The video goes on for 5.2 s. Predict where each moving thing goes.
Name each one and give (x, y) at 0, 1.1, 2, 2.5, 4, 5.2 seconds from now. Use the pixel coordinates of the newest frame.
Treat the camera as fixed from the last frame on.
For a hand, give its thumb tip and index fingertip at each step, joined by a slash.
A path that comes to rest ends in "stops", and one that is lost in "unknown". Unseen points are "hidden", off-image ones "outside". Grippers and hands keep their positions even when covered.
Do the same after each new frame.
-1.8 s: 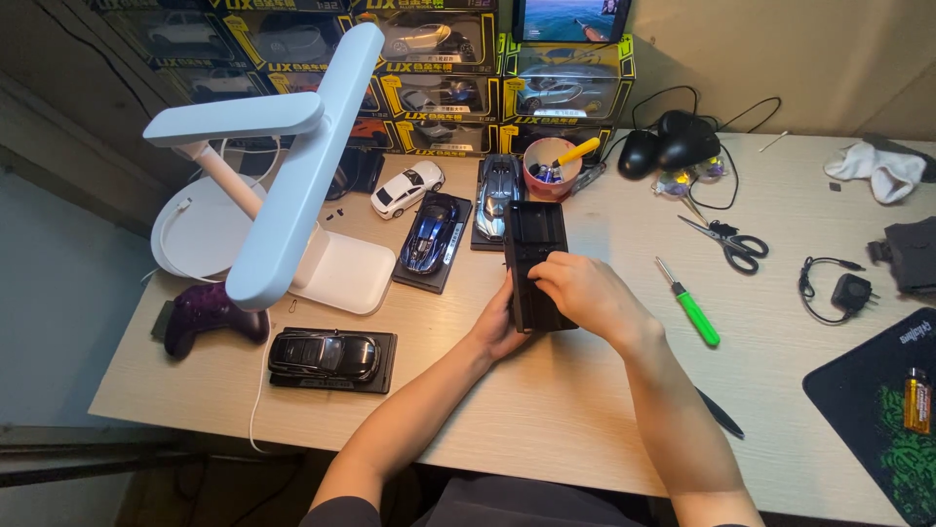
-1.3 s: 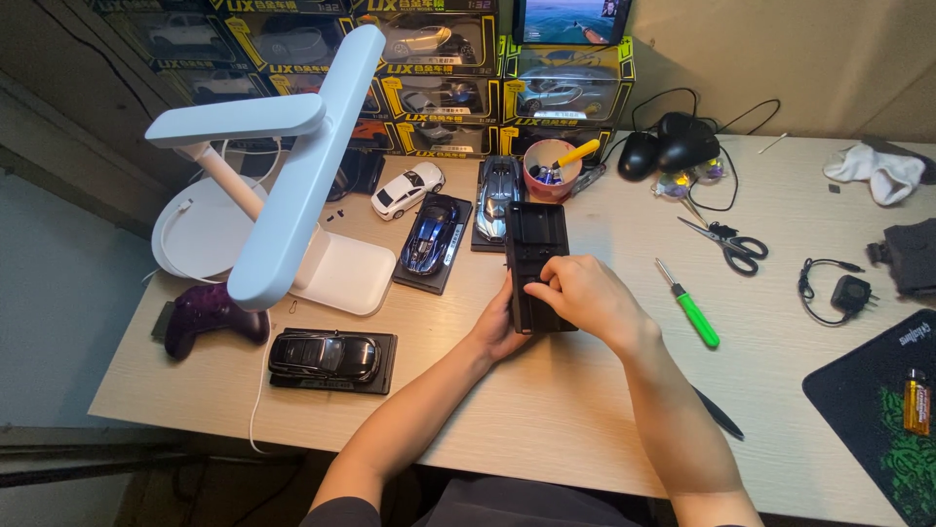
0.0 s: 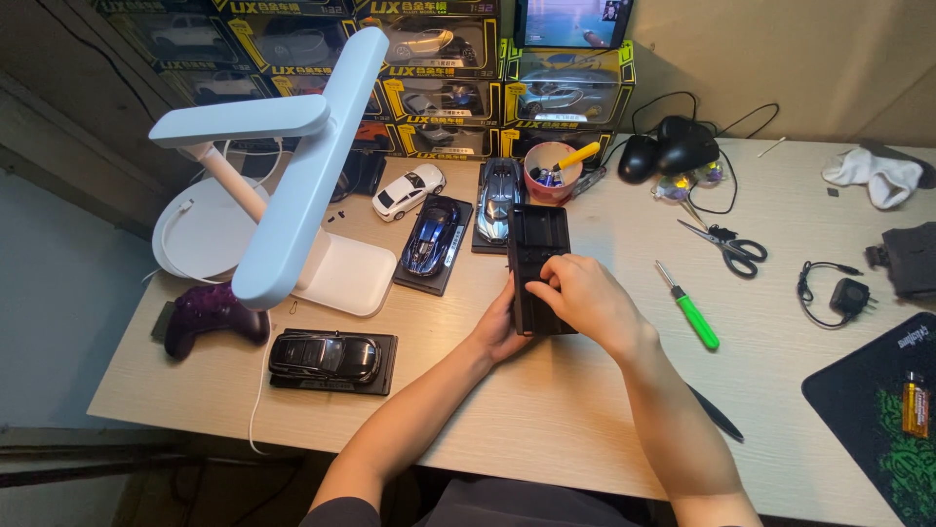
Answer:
right hand: (539, 283)/(545, 281) (535, 283)/(535, 283) (549, 280)/(541, 284) (535, 285)/(531, 287) (530, 287)/(531, 284) (621, 242)/(622, 241)

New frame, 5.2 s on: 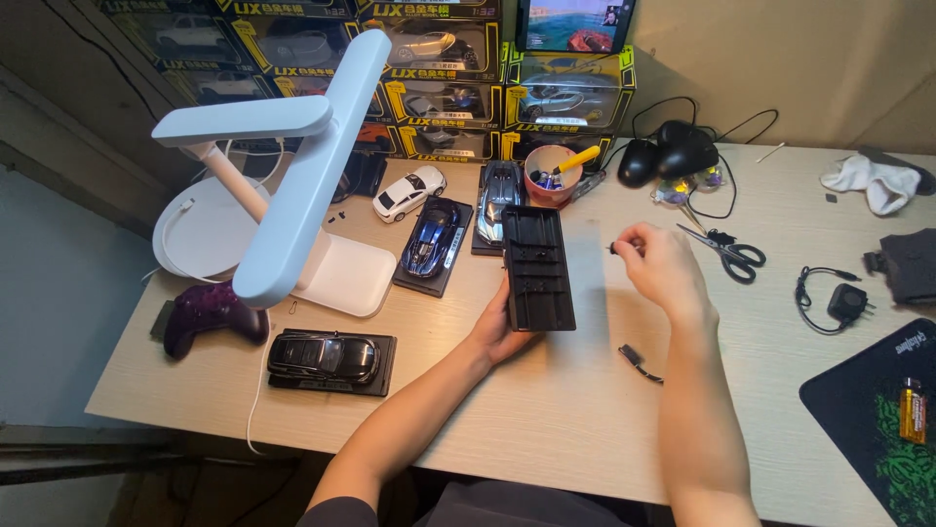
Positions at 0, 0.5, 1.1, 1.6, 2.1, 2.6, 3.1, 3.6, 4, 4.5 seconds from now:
small black wing screw: (611, 249) (631, 254) (636, 243) stops
left hand: (510, 263)/(541, 264) (511, 266)/(540, 264) (513, 273)/(544, 271) (525, 275)/(540, 272) (520, 272)/(539, 268) (524, 274)/(547, 270) (522, 274)/(545, 275) (519, 272)/(550, 277) stops
right hand: (621, 246)/(621, 244) (642, 249)/(639, 252) (547, 254)/(545, 248) (545, 254)/(559, 260) (549, 253)/(549, 255) (547, 253)/(555, 255) (556, 261)/(551, 255) (552, 255)/(560, 251) (562, 263)/(558, 268) (559, 263)/(554, 263)

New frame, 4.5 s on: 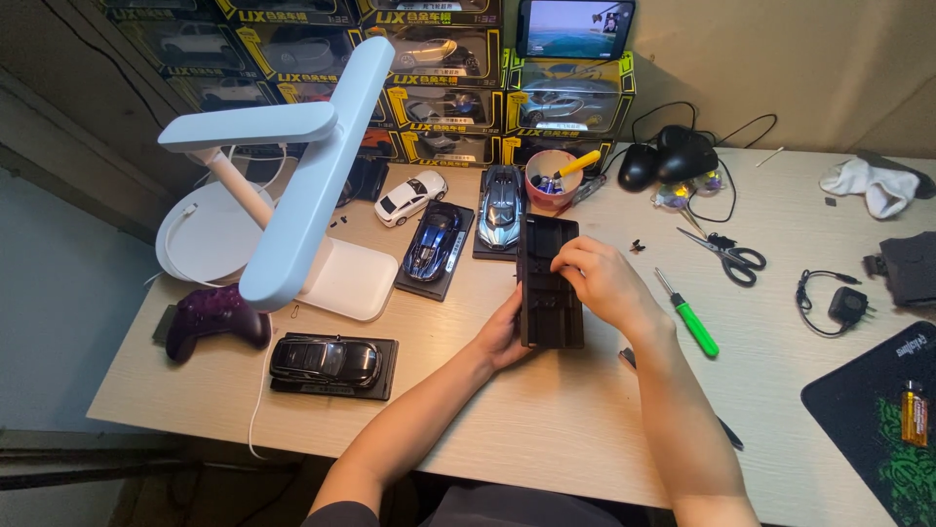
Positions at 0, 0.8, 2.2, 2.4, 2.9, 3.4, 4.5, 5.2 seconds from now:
right hand: (560, 267)/(555, 267) (568, 272)/(564, 283) (558, 263)/(573, 261) (566, 271)/(562, 266) (556, 265)/(573, 272) (570, 263)/(564, 259) (567, 272)/(564, 261) (595, 255)/(597, 248)

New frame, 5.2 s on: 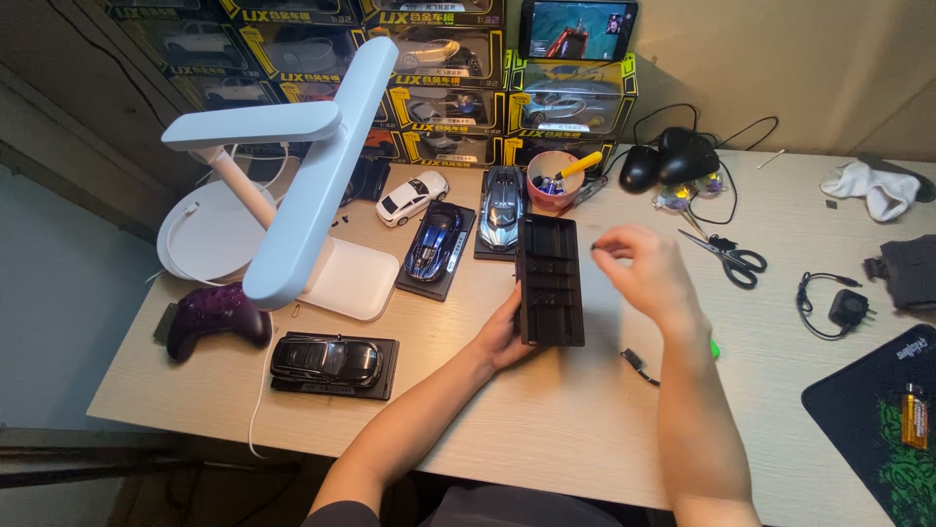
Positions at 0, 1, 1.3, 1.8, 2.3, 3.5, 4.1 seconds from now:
black plastic display base: (551, 280) (550, 281) (557, 277) (591, 268) stops
black model car: hidden hidden (513, 266) (517, 278) (532, 284) stops
green-handled screwdriver: (714, 348) (714, 348) (714, 348) (714, 348) (684, 315) (577, 216) (567, 243)
small black wing screw: (595, 249) (629, 242) (640, 240) stops
left hand: (526, 275)/(556, 277) (523, 281)/(550, 280) (528, 279)/(537, 265) (489, 267)/(539, 273) (510, 272)/(552, 270) (505, 268)/(552, 283) (514, 273)/(537, 276)
right hand: (597, 254)/(598, 247) (586, 273)/(602, 240) (537, 303)/(565, 241) (563, 273)/(609, 239) (700, 346)/(726, 347) (583, 258)/(583, 254) (566, 277)/(579, 275)

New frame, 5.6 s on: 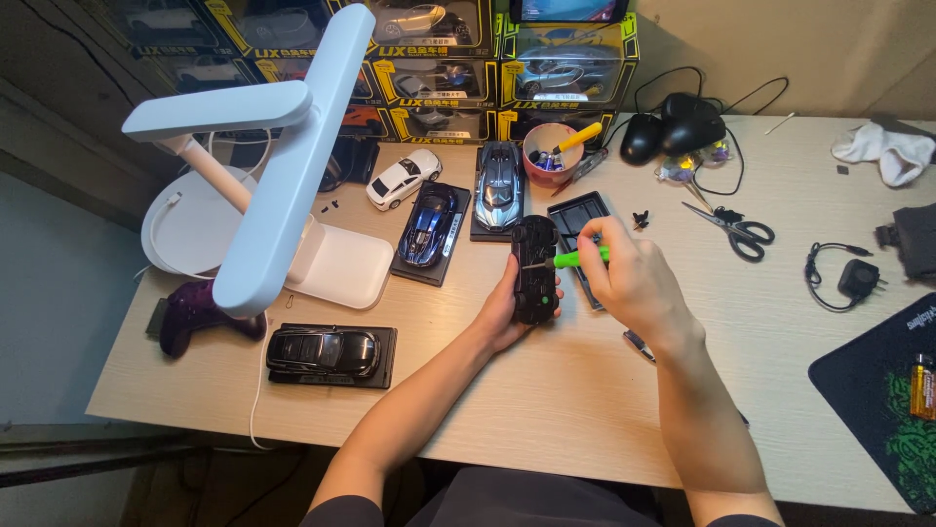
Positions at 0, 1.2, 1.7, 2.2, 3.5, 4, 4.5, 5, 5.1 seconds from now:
black model car: (535, 269) (509, 257) stops
green-handled screwdriver: (570, 259) (562, 283) (563, 289) (566, 295) (574, 296) (577, 296) (575, 300) stops
left hand: (511, 252)/(556, 268) (483, 246)/(528, 249) (481, 247)/(529, 251) (486, 244)/(530, 250) (493, 248)/(534, 255) stops
right hand: (583, 239)/(584, 237) (566, 271)/(565, 265) (563, 284)/(599, 295) (574, 298)/(577, 298) (569, 306)/(578, 265) (568, 301)/(581, 267) (563, 310)/(578, 283) (575, 287)/(589, 291) (573, 291)/(584, 296)

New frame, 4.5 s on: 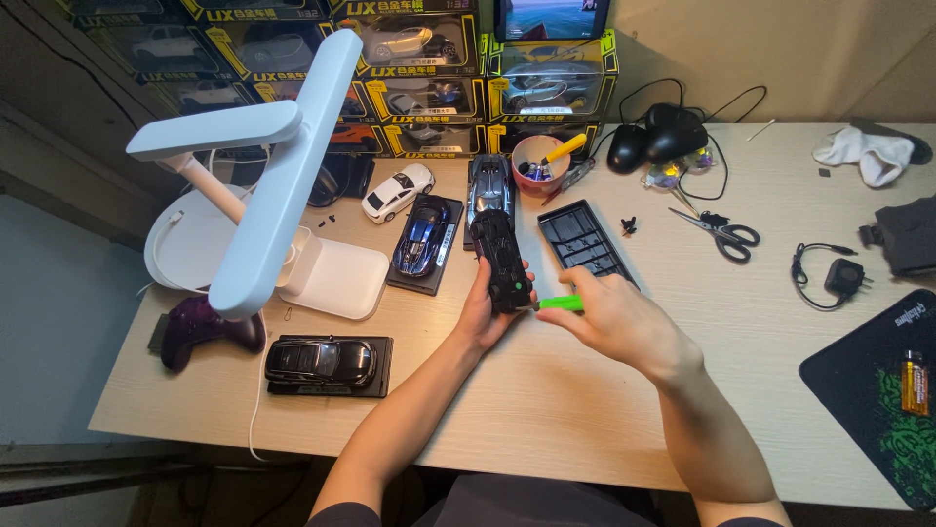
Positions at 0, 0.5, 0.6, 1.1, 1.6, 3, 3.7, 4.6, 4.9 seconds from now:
right hand: (551, 313)/(565, 287) (561, 290)/(577, 294) (560, 294)/(571, 299) (555, 303)/(554, 289) (559, 303)/(547, 277) (556, 292)/(554, 276) (563, 290)/(562, 256) (559, 303)/(575, 300) (558, 298)/(567, 281)

